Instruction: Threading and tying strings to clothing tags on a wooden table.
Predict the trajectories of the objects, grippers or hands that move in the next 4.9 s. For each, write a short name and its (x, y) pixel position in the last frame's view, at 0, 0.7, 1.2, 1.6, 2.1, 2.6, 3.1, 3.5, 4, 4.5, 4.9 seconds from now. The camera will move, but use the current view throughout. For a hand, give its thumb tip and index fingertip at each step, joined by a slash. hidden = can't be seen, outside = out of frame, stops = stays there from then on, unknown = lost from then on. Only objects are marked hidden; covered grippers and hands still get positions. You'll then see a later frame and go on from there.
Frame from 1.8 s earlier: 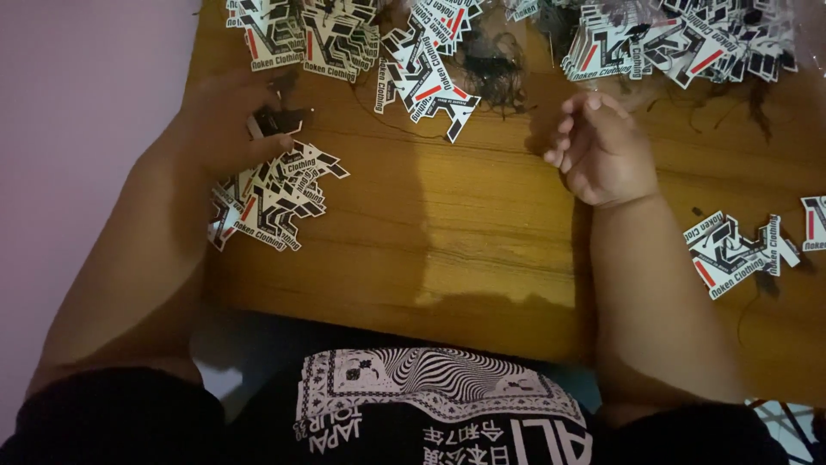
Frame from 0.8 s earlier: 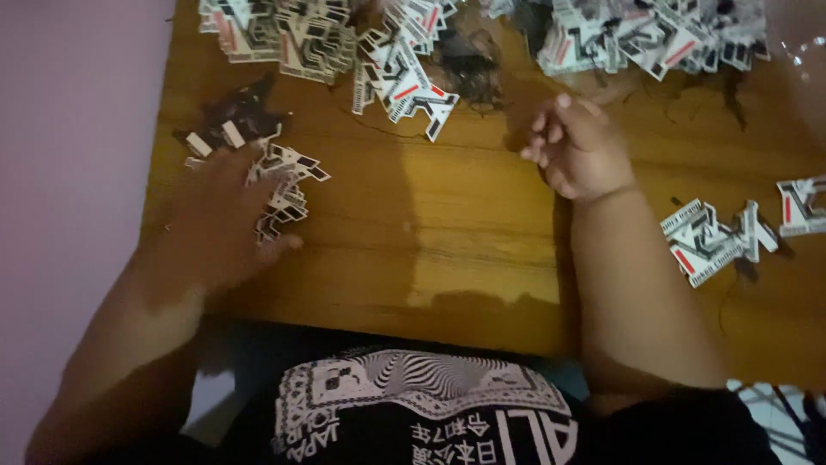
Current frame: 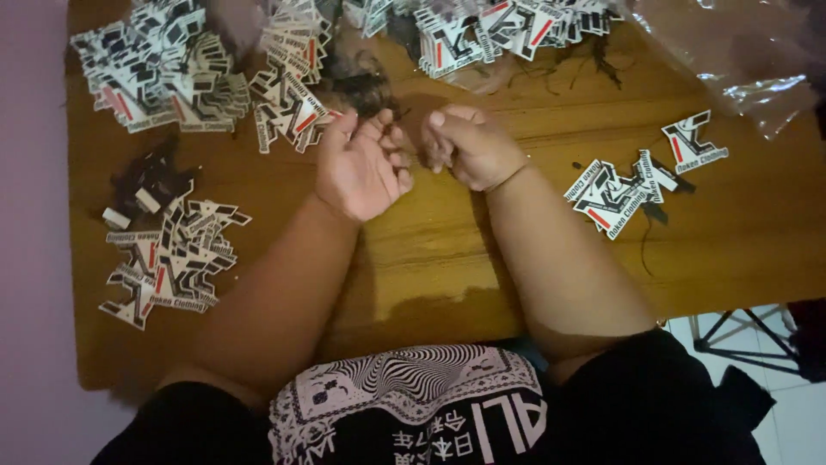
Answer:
white Noken Clothing tag: (607, 200) (607, 200) (607, 200) (594, 179) (537, 185) (447, 152) (443, 188) (442, 179) (437, 172) (416, 141) (422, 148)
white Noken Clothing tag: (644, 178) (644, 178) (644, 178) (644, 178) (644, 178) (644, 178) (644, 178) (644, 178) (644, 178) (540, 179) (526, 159)
left hand: (352, 113)/(386, 118) (395, 126)/(407, 124) (391, 127)/(393, 140) (391, 118)/(394, 121) (430, 159)/(433, 158) (440, 166)/(441, 142) (436, 177)/(426, 154) (440, 170)/(441, 132) (426, 179)/(440, 151) (391, 133)/(408, 118) (399, 139)/(429, 118)
right hand: (428, 113)/(444, 151) (418, 132)/(443, 165) (383, 161)/(425, 189) (564, 199)/(592, 145) (517, 205)/(523, 163) (449, 160)/(443, 122) (439, 161)/(431, 153) (470, 136)/(468, 137) (504, 126)/(508, 116) (532, 169)/(565, 144) (542, 155)/(528, 138)

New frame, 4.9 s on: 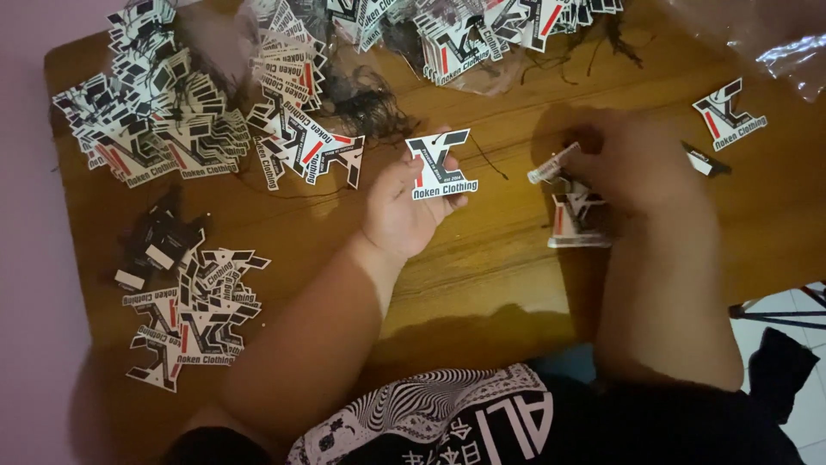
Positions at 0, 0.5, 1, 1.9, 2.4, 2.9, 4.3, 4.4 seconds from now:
white Noken Clothing tag: (439, 165) (436, 166) (440, 167) (438, 165) (450, 171) (445, 223) hidden hidden
white Noken Clothing tag: (555, 164) (530, 160) (523, 174) (512, 150) (504, 141) (465, 209) (457, 214) (454, 212)
left hand: (418, 163)/(446, 135) (417, 163)/(442, 136) (425, 173)/(444, 135) (424, 172)/(440, 139) (442, 169)/(451, 146) (462, 178)/(490, 173) (477, 206)/(484, 163) (464, 204)/(483, 170)
right hand: (573, 159)/(553, 141) (521, 185)/(527, 146) (524, 189)/(534, 165) (523, 161)/(534, 152) (524, 135)/(532, 130) (477, 197)/(473, 187) (477, 191)/(468, 183) (498, 172)/(494, 166)

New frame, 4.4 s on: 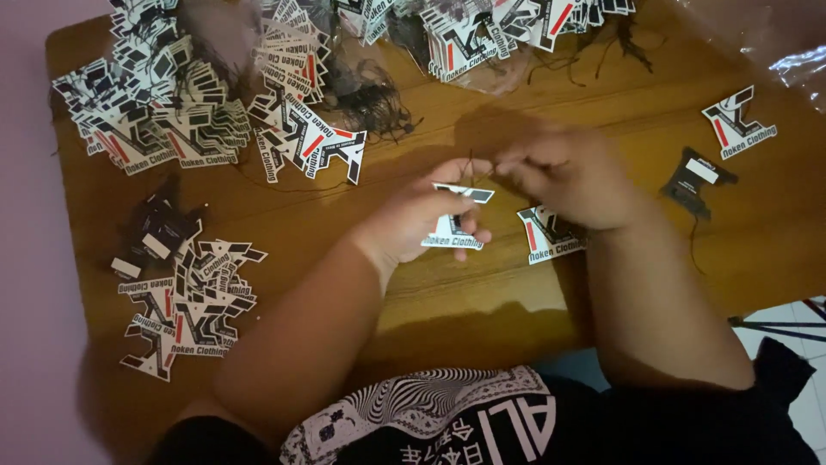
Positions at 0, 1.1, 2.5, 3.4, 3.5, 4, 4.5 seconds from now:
white Noken Clothing tag: (454, 217) (419, 171) hidden hidden hidden hidden hidden
white Noken Clothing tag: (549, 235) (531, 234) (449, 212) (433, 191) (434, 191) (428, 198) (435, 193)
black-backed clothing tag with string: (697, 181) (697, 181) (697, 181) (516, 140) (510, 142) (514, 141) (520, 129)
left hand: (466, 206)/(487, 171) (395, 148)/(405, 130) (437, 183)/(443, 157) (402, 165)/(426, 144) (404, 167)/(428, 146) (413, 171)/(435, 152) (412, 171)/(438, 148)
right hand: (502, 174)/(498, 168) (533, 199)/(548, 218) (570, 116)/(596, 89) (529, 186)/(554, 115) (516, 183)/(538, 107) (516, 173)/(515, 123) (525, 136)/(529, 99)

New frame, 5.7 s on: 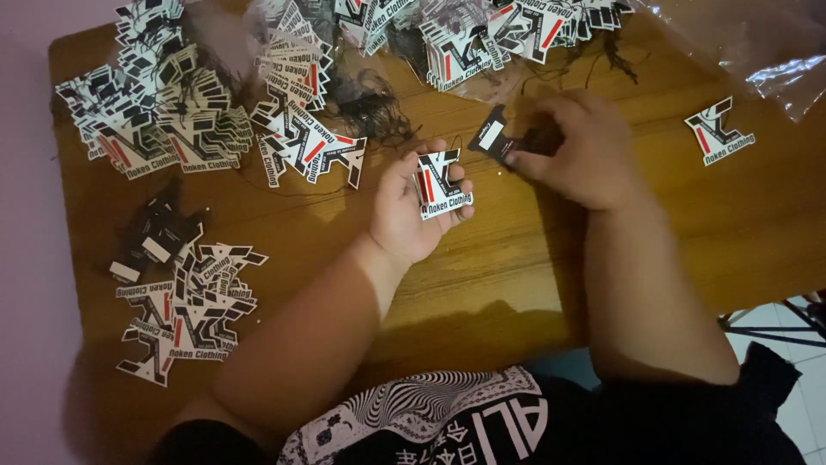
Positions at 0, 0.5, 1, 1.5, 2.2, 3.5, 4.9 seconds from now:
white Noken Clothing tag: (443, 185) (444, 185) (447, 183) (446, 183) (447, 181) (444, 220) hidden
black-backed clothing tag with string: (501, 141) (500, 139) (480, 132) (494, 143) (598, 81) (471, 200) (465, 206)
left hand: (415, 158)/(442, 147) (425, 158)/(445, 146) (427, 156)/(447, 149) (423, 153)/(446, 147) (421, 148)/(447, 148) (466, 179)/(483, 166) (473, 196)/(473, 174)
right hand: (510, 157)/(534, 107) (512, 172)/(532, 131) (485, 160)/(513, 101) (493, 180)/(517, 129) (636, 65)/(647, 88) (498, 172)/(495, 172) (598, 95)/(632, 76)

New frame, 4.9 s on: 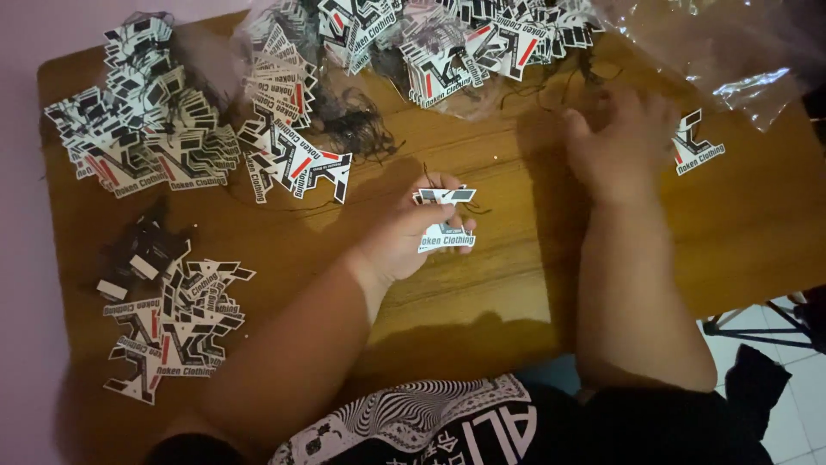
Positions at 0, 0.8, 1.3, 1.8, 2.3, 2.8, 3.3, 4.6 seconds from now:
black-backed clothing tag with string: (445, 221) (447, 218) (446, 219) (432, 209) (436, 214) (426, 228) (444, 234) hidden
white Noken Clothing tag: (694, 143) (598, 115) (577, 103) (502, 164) (459, 207) (450, 209) (455, 200) (452, 228)
left hand: (453, 210)/(453, 190) (455, 201)/(458, 186) (454, 202)/(457, 187) (429, 203)/(436, 174) (453, 211)/(453, 184) (440, 215)/(452, 176) (434, 210)/(454, 171) (450, 242)/(456, 183)
right hand: (570, 113)/(601, 94) (585, 120)/(615, 107) (586, 115)/(584, 81) (523, 144)/(520, 138) (453, 252)/(458, 209) (452, 206)/(449, 174) (475, 173)/(464, 172) (476, 147)/(470, 109)

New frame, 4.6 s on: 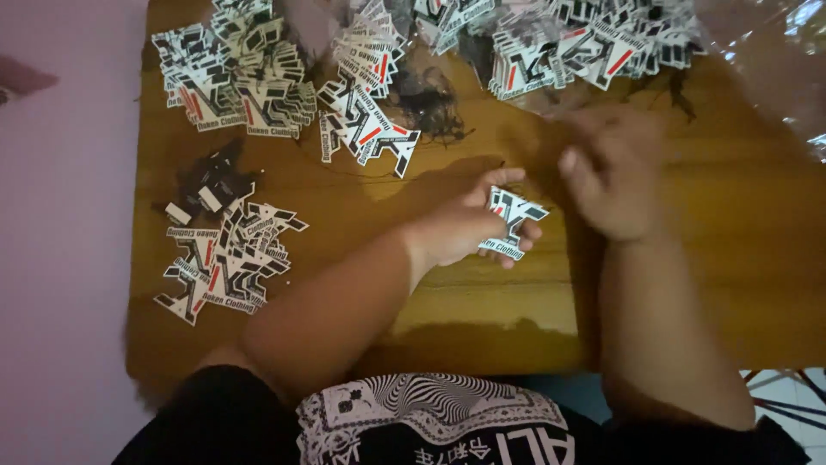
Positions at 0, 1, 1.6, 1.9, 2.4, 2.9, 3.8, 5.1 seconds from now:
white Noken Clothing tag: (510, 223) (414, 138) (193, 94) (196, 99) (207, 116) (189, 119) stops
white Noken Clothing tag: (232, 279) (232, 279) (232, 279) (232, 279) (232, 279) (232, 279) (199, 268) (477, 200)
left hand: (504, 237)/(520, 181) (393, 141)/(387, 141) (194, 98)/(175, 93) (193, 104)/(171, 115) (181, 106)/(153, 93) (152, 221)/(150, 194) (200, 268)/(173, 291) (424, 281)/(407, 282)
right hand: (556, 146)/(557, 108) (563, 184)/(542, 168) (566, 153)/(561, 154) (566, 148)/(564, 158) (573, 133)/(591, 169) (575, 126)/(599, 161) (543, 118)/(560, 146) (472, 243)/(475, 161)

